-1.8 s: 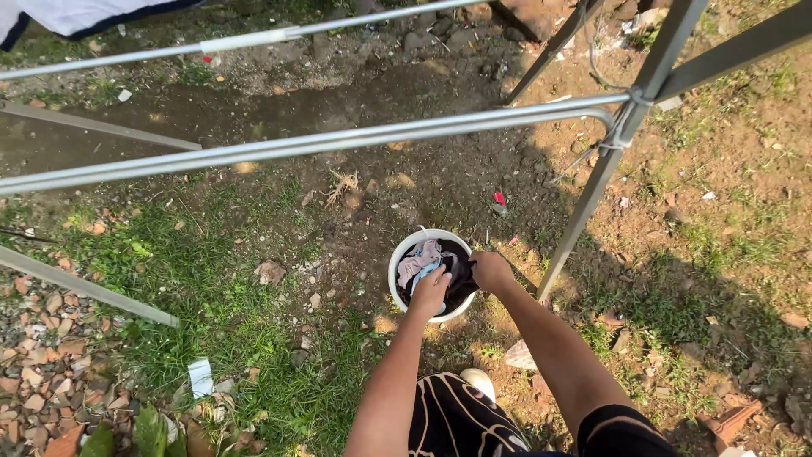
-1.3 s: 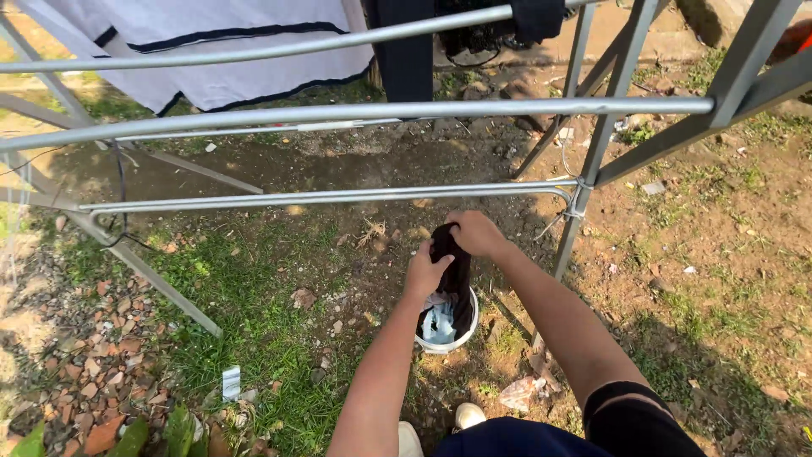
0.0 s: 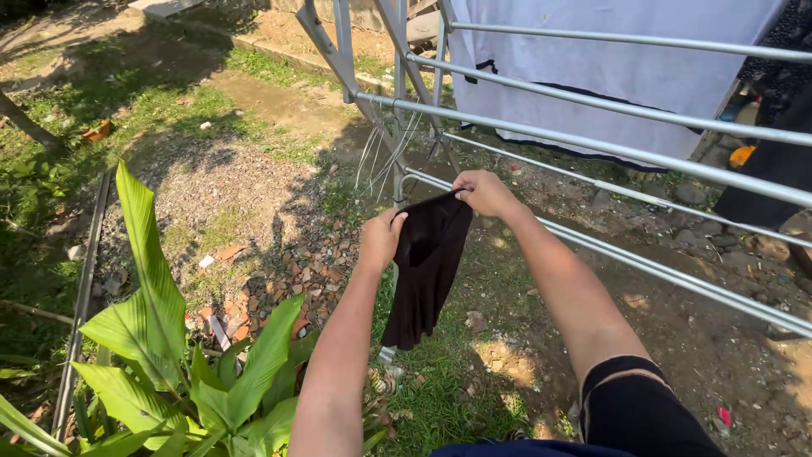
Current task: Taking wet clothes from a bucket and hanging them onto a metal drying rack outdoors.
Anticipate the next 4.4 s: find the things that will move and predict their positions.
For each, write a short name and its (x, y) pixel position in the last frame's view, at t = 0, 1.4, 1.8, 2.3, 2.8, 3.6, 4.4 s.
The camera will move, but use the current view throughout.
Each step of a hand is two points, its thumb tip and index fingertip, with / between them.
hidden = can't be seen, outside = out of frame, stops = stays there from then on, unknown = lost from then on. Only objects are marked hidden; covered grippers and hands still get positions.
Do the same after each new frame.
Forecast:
black garment: (425, 267) (346, 197) (342, 211) (366, 212) (404, 214) (520, 280) (542, 320)
thin wire hanger: hidden (429, 131) (445, 136) (440, 135) (474, 193) (598, 257) (603, 303)
left hand: (405, 213)/(400, 216) (345, 145)/(344, 155) (351, 158)/(349, 166) (378, 149)/(379, 158) (425, 162)/(432, 161) (550, 201)/(558, 207) (532, 202)/(545, 196)
right hand: (456, 197)/(456, 192) (432, 118)/(432, 113) (443, 121)/(440, 116) (432, 119)/(434, 115) (470, 185)/(469, 171) (607, 296)/(605, 281) (617, 316)/(608, 307)

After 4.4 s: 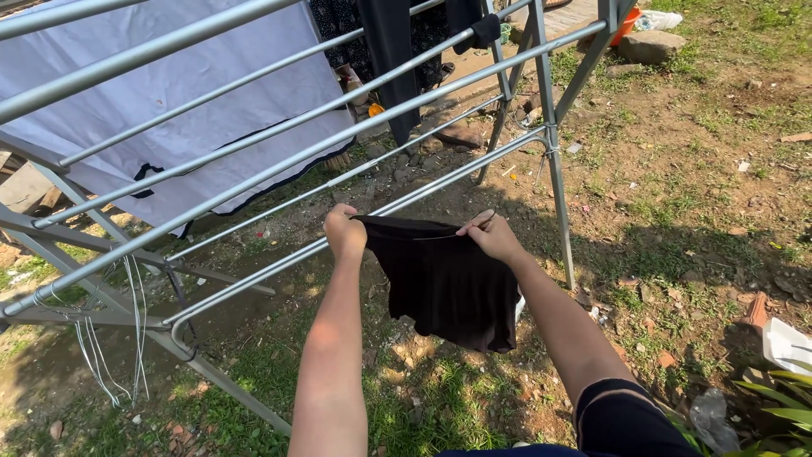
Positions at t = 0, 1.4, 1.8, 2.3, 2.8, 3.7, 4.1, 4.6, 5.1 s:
black garment: (444, 282) (517, 284) (541, 249) (571, 166) (630, 84) (642, 69) (609, 82) stops
thin wire hanger: (457, 232) (522, 178) (560, 158) hidden hidden outside hidden hidden hidden
left hand: (350, 225)/(352, 212) (486, 191)/(485, 176) (518, 168)/(510, 169) (537, 93)/(531, 98) outside (583, 22)/outside (563, 78)/(560, 63) (508, 149)/(504, 137) (448, 216)/(445, 206)
right hand: (470, 230)/(461, 232) (525, 189)/(510, 187) (567, 158)/(556, 147) (649, 108)/(642, 94) outside outside (681, 38)/(670, 20) (581, 118)/(571, 105) (511, 202)/(503, 188)

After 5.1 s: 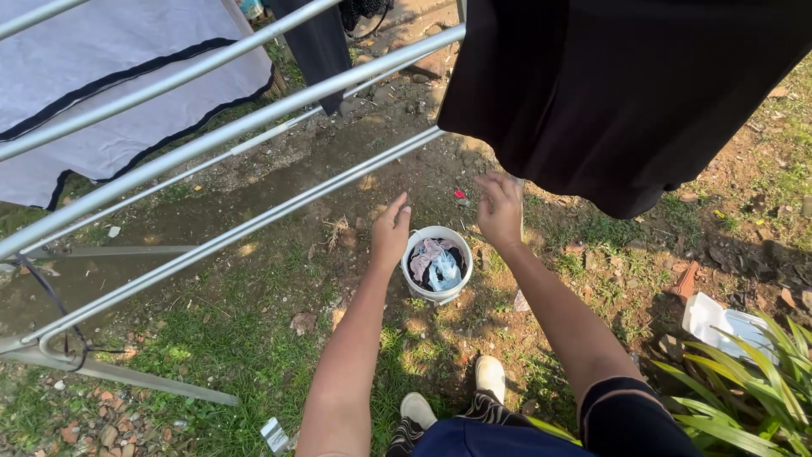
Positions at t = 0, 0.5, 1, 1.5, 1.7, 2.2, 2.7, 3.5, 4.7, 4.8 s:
light blue garment: (444, 270) (444, 270) (444, 270) (444, 270) (441, 276) (447, 244) stops
pale pink garment: (425, 256) (425, 256) (425, 256) (425, 256) (425, 256) (438, 259) (452, 255) stops
left hand: (407, 209)/(405, 193) (405, 257)/(403, 246) (417, 277)/(413, 270) (426, 288)/(419, 277) (425, 292)/(421, 280) (418, 289)/(415, 278) (420, 285)/(416, 274) (421, 285)/(414, 275) (424, 291)/(417, 287) (426, 291)/(417, 287)
right hand: (485, 198)/(477, 180) (472, 249)/(466, 237) (465, 275)/(460, 265) (452, 288)/(448, 267) (453, 291)/(446, 288) (448, 279)/(443, 274) (434, 276)/(431, 270) (456, 286)/(452, 289) (424, 284)/(424, 273) (422, 283)/(426, 261)

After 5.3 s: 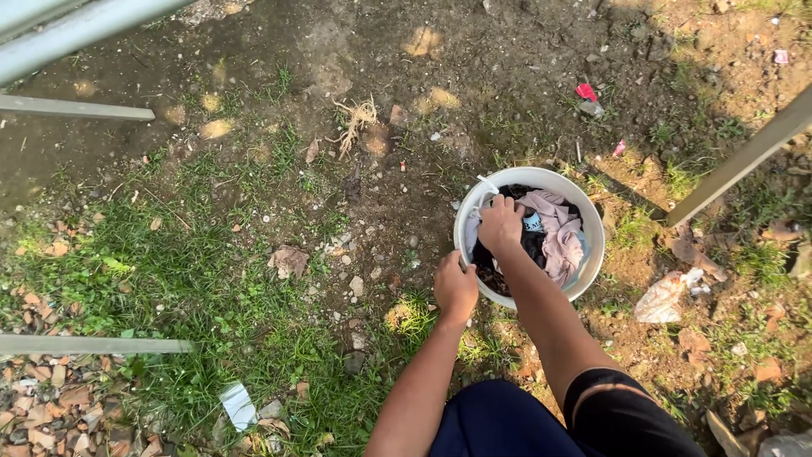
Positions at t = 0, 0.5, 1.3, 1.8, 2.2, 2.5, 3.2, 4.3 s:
white camisole top: (473, 226) (488, 236) (517, 238) (527, 242) (548, 258) (571, 351) hidden hidden
left hand: (473, 265)/(458, 251) (471, 267)/(459, 254) (491, 265)/(499, 239) (501, 270)/(505, 263) (514, 254)/(498, 243) (508, 320)/(516, 298) unknown
right hand: (484, 219)/(486, 215) (508, 228)/(509, 222) (551, 261)/(555, 269) (576, 277)/(566, 226) (622, 232)/(624, 214) (745, 250)/(709, 204) unknown

